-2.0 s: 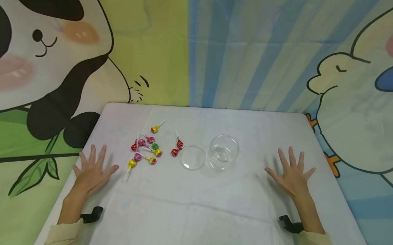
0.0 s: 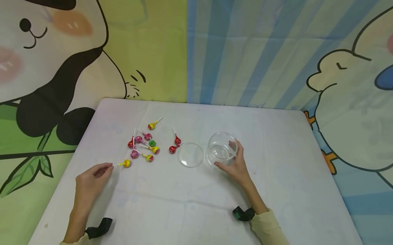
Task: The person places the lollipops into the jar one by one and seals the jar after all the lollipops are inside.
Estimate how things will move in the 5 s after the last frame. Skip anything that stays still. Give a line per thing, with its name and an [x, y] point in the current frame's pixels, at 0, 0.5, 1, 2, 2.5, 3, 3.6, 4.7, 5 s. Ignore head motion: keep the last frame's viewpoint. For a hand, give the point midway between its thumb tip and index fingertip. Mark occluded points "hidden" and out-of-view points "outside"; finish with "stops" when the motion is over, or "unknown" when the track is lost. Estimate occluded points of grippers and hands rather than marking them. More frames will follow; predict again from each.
yellow lollipop: [127, 163] [147, 159] [179, 152] [219, 151] [221, 154] [220, 157] stops
left hand: [108, 168] [125, 161] [160, 146] [216, 143] [222, 146] [221, 148] [223, 142] [153, 163] [137, 155]

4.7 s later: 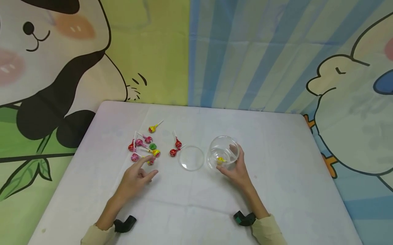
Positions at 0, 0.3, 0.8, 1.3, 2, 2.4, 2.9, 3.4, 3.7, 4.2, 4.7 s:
yellow lollipop: [150, 163] [150, 163] [150, 163] [150, 163] [150, 162] [148, 163] [162, 163] [190, 161] [208, 151] [224, 157] [226, 160]
left hand: [153, 166] [137, 158] [138, 158] [137, 160] [136, 163] [137, 162] [148, 159] [175, 152] [194, 146] [217, 152] [221, 153]

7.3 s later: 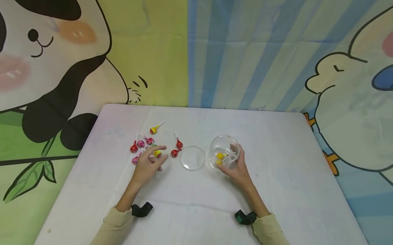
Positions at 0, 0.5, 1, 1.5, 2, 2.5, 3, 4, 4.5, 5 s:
red lollipop: [134, 148] [134, 148] [134, 148] [133, 148] [127, 159] [124, 162] [142, 151] [215, 148] [226, 153] [225, 157]
left hand: [164, 152] [130, 133] [134, 131] [128, 133] [108, 165] [105, 171] [125, 153] [200, 143] [221, 150] [222, 152]

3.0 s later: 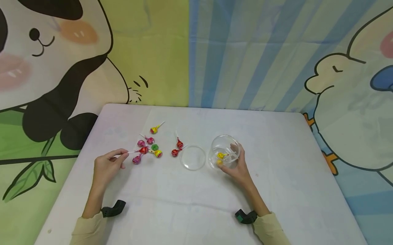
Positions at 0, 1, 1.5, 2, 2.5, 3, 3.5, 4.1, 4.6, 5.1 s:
red lollipop: [143, 150] [216, 147] [227, 153] [226, 157] [222, 155] [214, 157] stops
left hand: [125, 153] [201, 142] [222, 150] [222, 152] [219, 150] [216, 145] [168, 157] [153, 160] [143, 145] [138, 144]

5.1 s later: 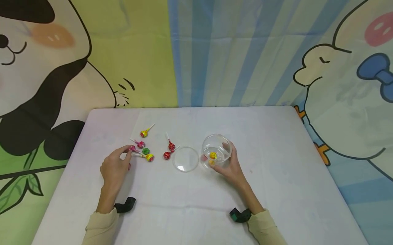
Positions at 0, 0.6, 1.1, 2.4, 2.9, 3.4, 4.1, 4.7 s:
pink lollipop: hidden [123, 169] [125, 171] [187, 163] [211, 151] [216, 158] [214, 156] [213, 156]
left hand: [127, 149] [101, 177] [104, 183] [171, 159] [201, 149] [211, 152] [210, 151] [179, 151]

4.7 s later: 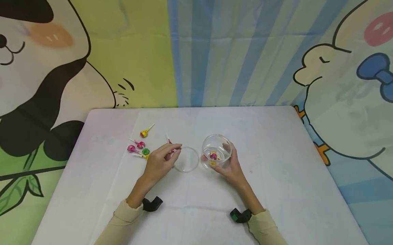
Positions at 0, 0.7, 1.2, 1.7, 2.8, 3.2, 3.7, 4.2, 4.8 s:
yellow lollipop: [147, 157] [147, 157] [147, 157] [148, 158] [158, 158] [169, 159] [192, 157] [214, 149] [216, 156]
left hand: [179, 151] [157, 168] [133, 157] [131, 156] [141, 161] [153, 156] [174, 152] [206, 149] [212, 151]

